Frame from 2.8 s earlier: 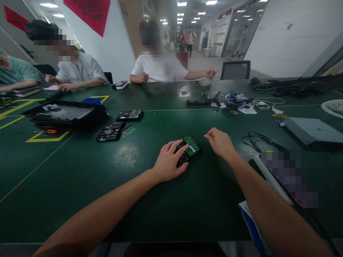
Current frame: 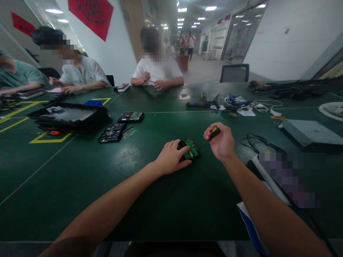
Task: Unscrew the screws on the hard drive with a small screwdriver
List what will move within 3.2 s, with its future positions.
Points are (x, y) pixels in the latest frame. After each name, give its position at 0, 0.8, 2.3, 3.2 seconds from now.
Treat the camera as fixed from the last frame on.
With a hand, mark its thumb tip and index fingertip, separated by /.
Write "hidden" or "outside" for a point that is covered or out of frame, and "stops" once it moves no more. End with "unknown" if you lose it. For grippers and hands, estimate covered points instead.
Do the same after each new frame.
small black and yellow screwdriver: (213, 133) (214, 135) (207, 137) (206, 135)
right hand: (221, 121)/(213, 130) (220, 122)/(215, 132) (212, 125)/(203, 130) (212, 126)/(204, 128)

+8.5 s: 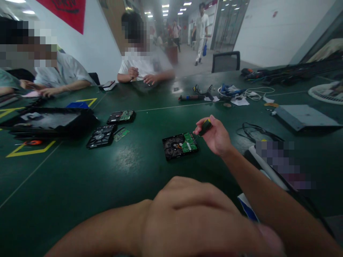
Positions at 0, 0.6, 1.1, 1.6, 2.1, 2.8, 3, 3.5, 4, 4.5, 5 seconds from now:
left hand: outside/(251, 252) (184, 156)/(183, 138) (183, 155)/(185, 142) stops
right hand: (214, 112)/(202, 123) (211, 113)/(197, 119) (210, 116)/(203, 122) (208, 115)/(201, 122) (211, 115)/(202, 118) (210, 115)/(200, 119) (208, 118)/(202, 122) (218, 111)/(202, 124) (209, 118)/(204, 124) (210, 117)/(200, 123) (207, 119)/(200, 124)

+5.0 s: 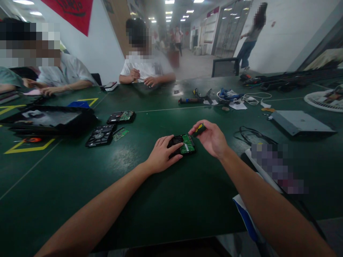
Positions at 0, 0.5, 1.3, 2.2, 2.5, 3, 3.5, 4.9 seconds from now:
right hand: (204, 122)/(197, 127) (212, 118)/(205, 126) (205, 121)/(198, 127) (205, 118)/(195, 126) (199, 122)/(193, 126) (205, 118)/(197, 127) (202, 121)/(194, 120) (203, 120)/(193, 121)

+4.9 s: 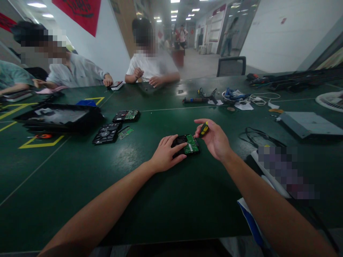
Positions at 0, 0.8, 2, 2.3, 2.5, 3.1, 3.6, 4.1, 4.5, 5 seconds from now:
right hand: (208, 120)/(197, 121) (212, 119)/(199, 123) (209, 121)/(202, 128) (216, 116)/(198, 124) (206, 121)/(198, 124) (210, 118)/(198, 122) (210, 119)/(205, 126) (208, 120)/(199, 121) (210, 119)/(202, 125) (206, 122)/(197, 124)

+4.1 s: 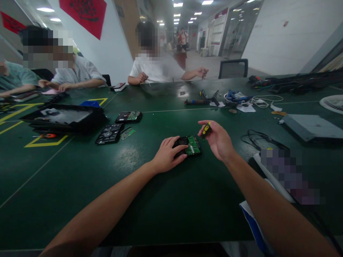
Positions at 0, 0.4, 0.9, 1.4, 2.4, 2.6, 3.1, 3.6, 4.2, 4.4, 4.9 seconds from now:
right hand: (210, 121)/(201, 123) (212, 120)/(204, 126) (208, 123)/(199, 125) (214, 119)/(201, 125) (209, 124)/(203, 129) (210, 123)/(207, 126) (215, 120)/(206, 130) (208, 126)/(202, 129) (215, 121)/(202, 128) (209, 124)/(200, 126) (211, 121)/(200, 126)

